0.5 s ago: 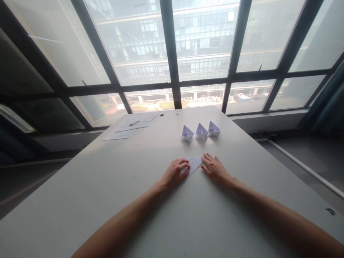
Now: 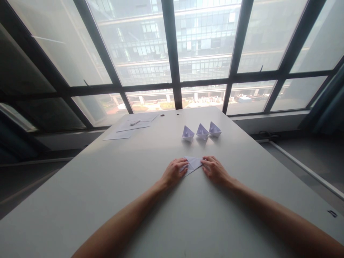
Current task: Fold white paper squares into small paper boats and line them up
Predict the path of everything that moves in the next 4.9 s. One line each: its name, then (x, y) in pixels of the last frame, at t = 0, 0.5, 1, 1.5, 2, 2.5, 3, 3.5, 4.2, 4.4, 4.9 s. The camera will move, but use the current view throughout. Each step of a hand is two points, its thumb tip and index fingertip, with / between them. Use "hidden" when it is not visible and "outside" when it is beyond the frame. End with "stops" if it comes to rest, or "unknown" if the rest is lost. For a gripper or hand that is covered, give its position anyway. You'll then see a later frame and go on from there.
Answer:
white folded paper: (192, 165) (193, 166) (193, 165) (194, 165) (195, 164) (195, 164) (192, 169) (191, 172) (194, 173) (195, 175) (195, 176)
left hand: (187, 169)/(191, 164) (188, 169)/(192, 168) (191, 173)/(190, 168) (190, 171)/(190, 163) (190, 170)/(190, 163) (187, 163)/(189, 158) (182, 160)/(186, 157) (187, 168)/(191, 165) (195, 182)/(196, 164) (195, 181)/(196, 166) (194, 177)/(197, 164)
right hand: (204, 167)/(200, 164) (203, 167)/(200, 165) (202, 168)/(201, 165) (202, 168)/(201, 164) (205, 166)/(201, 161) (205, 163)/(200, 156) (202, 167)/(196, 163) (198, 185)/(191, 176) (201, 173)/(194, 168) (201, 173)/(194, 171) (201, 173)/(194, 171)

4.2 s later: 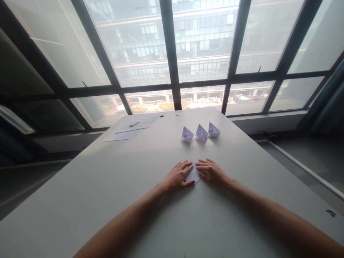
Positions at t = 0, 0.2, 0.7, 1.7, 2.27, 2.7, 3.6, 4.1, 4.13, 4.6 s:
left hand: (195, 183)/(196, 165) (194, 182)/(196, 167) (193, 178)/(196, 164) (185, 174)/(195, 167) (191, 177)/(196, 164) (191, 178)/(196, 165) (184, 168)/(188, 162) (186, 171)/(192, 172) (186, 171)/(192, 172) (190, 174)/(195, 173)

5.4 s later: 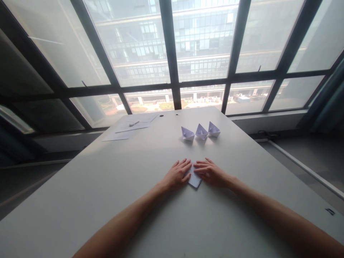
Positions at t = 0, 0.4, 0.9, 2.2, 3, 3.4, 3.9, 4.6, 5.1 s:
left hand: (190, 175)/(194, 164) (190, 175)/(193, 163) (189, 172)/(192, 162) (187, 172)/(193, 165) (187, 171)/(189, 170) (185, 166)/(188, 161) (186, 169)/(190, 169) stops
right hand: (200, 175)/(193, 174) (201, 176)/(192, 170) (201, 173)/(193, 164) (202, 171)/(198, 172) (205, 169)/(200, 168) (204, 165)/(199, 159) (205, 168)/(200, 170) (202, 169)/(200, 172) (202, 169)/(199, 170)

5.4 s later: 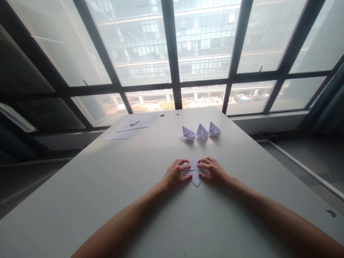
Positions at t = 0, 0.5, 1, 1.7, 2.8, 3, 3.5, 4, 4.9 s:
right hand: (200, 175)/(197, 169) (199, 180)/(195, 166) (199, 178)/(195, 168) (202, 168)/(194, 169) (201, 172)/(192, 171) (204, 169)/(195, 169) (201, 172)/(197, 173) (203, 168)/(198, 167) (204, 166)/(199, 165)

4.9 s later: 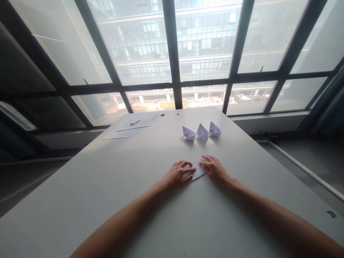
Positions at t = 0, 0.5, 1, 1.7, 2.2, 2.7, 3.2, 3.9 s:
right hand: (204, 166)/(199, 164) (202, 168)/(198, 164) (203, 167)/(198, 164) (203, 167)/(198, 164) (200, 173)/(198, 164) (204, 168)/(198, 164) (202, 170)/(197, 168) (199, 175)/(196, 166)

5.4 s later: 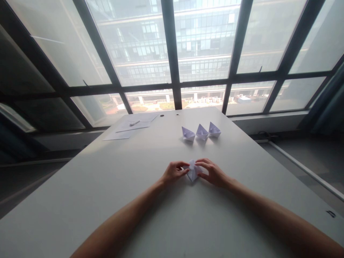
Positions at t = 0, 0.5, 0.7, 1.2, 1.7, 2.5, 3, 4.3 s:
white folded paper: (192, 171) (195, 173) (196, 175) (195, 177) (195, 176) (194, 165) (192, 159) (197, 174)
left hand: (190, 170)/(190, 167) (195, 170)/(193, 173) (196, 170)/(191, 176) (195, 169)/(191, 177) (194, 168)/(190, 176) (188, 162)/(187, 167) (180, 156)/(179, 158) (194, 170)/(193, 166)
right hand: (198, 174)/(194, 167) (197, 172)/(200, 173) (197, 169)/(202, 174) (197, 171)/(202, 176) (198, 170)/(202, 176) (201, 161)/(203, 167) (205, 157)/(205, 159) (196, 171)/(199, 175)

